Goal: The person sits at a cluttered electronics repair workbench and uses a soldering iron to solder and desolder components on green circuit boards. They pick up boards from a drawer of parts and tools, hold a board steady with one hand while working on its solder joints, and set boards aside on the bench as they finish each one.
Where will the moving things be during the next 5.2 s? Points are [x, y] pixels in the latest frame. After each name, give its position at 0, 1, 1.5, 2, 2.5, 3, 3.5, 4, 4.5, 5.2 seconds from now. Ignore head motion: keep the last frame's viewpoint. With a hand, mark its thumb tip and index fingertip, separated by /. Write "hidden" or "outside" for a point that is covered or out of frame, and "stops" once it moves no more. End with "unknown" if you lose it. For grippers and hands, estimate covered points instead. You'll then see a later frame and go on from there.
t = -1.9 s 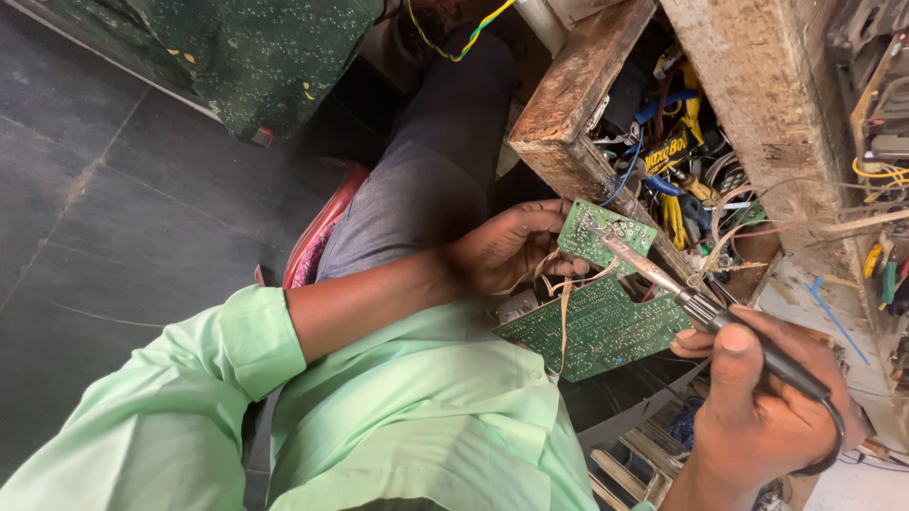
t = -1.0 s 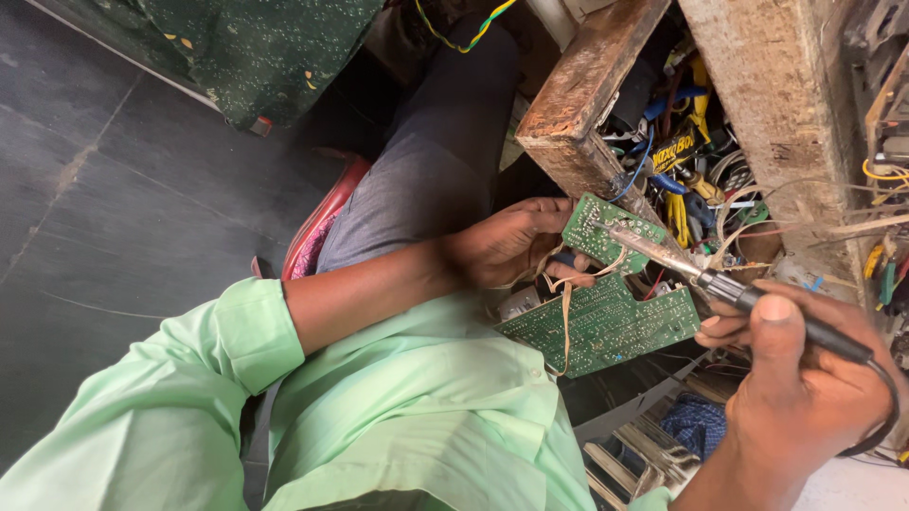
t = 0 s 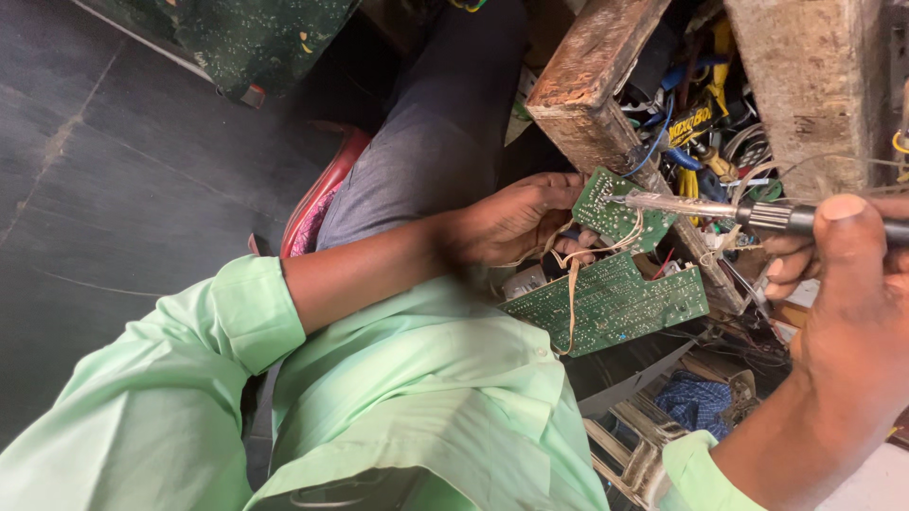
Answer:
soldering iron with black handle: [778, 217] [755, 255] [764, 241] [754, 247] [755, 245] [737, 261] [811, 316] [808, 324] [825, 385] [859, 451]
small green circuit board: [623, 210] [630, 211] [630, 210] [631, 210] [630, 209] [631, 208] [582, 204] [653, 229] [748, 263] [748, 263]
tiny dark electronic component: hidden hidden hidden hidden hidden hidden hidden hidden [797, 398] [817, 445]
left hand: [586, 193]/[598, 205] [587, 192]/[604, 201] [589, 193]/[613, 199] [583, 194]/[598, 201] [586, 191]/[603, 202] [591, 190]/[607, 200] [553, 159]/[561, 164] [701, 266]/[676, 269] [809, 412]/[808, 387] [809, 444]/[804, 422]
right hand: [842, 217]/[838, 217] [812, 276]/[799, 271] [818, 258]/[805, 260] [808, 268]/[798, 262] [805, 271]/[794, 265] [774, 280]/[782, 280] [862, 358]/[842, 336] [753, 356]/[815, 351] [780, 400]/[841, 402] [831, 464]/[870, 451]

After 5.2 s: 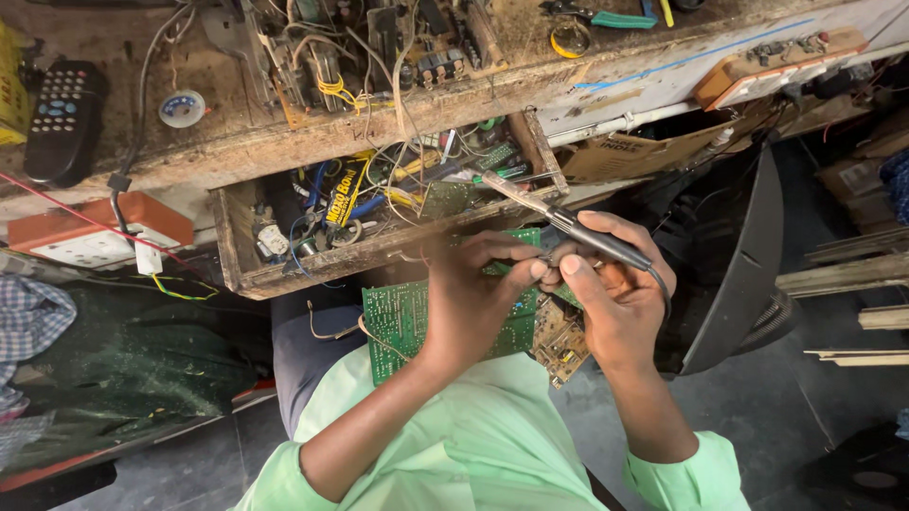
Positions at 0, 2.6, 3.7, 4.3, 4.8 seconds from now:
soldering iron with black handle: [575, 230] [690, 173] hidden hidden hidden
metal tweezers: [528, 177] [528, 177] [528, 177] [516, 179] [579, 157]
tiny dark electronic component: [548, 260] hidden hidden hidden [454, 221]
right hand: [570, 261]/[586, 219] [659, 198]/[699, 187] [738, 37]/[739, 39] [551, 161]/[553, 146] [590, 146]/[595, 148]

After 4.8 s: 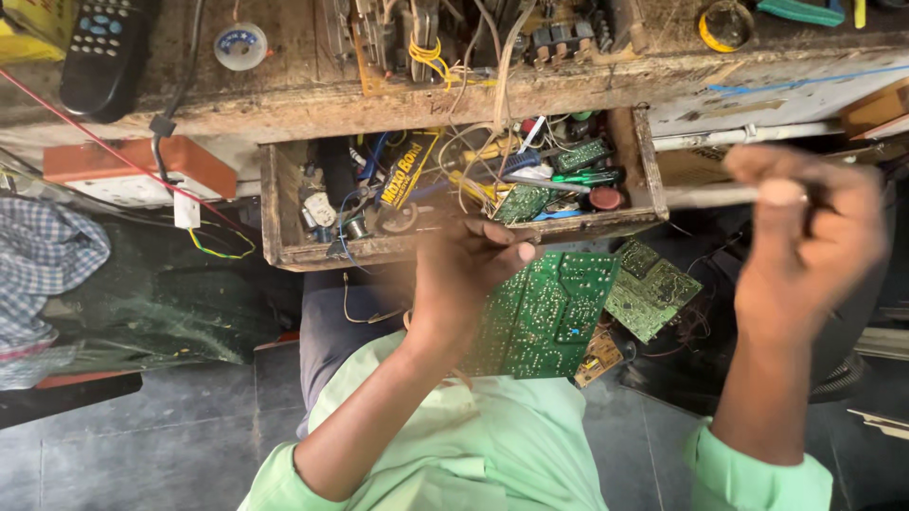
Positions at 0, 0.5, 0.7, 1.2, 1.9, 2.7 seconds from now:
metal tweezers: [717, 194] [580, 269] [553, 264] [553, 263] [545, 275] [554, 262]
tiny dark electronic component: [537, 241] [541, 256] [544, 266] [544, 269] [541, 279] [553, 268]
left hand: [526, 251]/[506, 240] [532, 264]/[517, 257] [533, 267]/[522, 262] [533, 274]/[524, 269] [537, 287]/[521, 263] [546, 278]/[543, 256]
right hand: [748, 191]/[748, 191] [575, 288]/[570, 258] [562, 275]/[556, 269] [558, 277]/[551, 269] [550, 278]/[547, 275] [561, 269]/[543, 276]

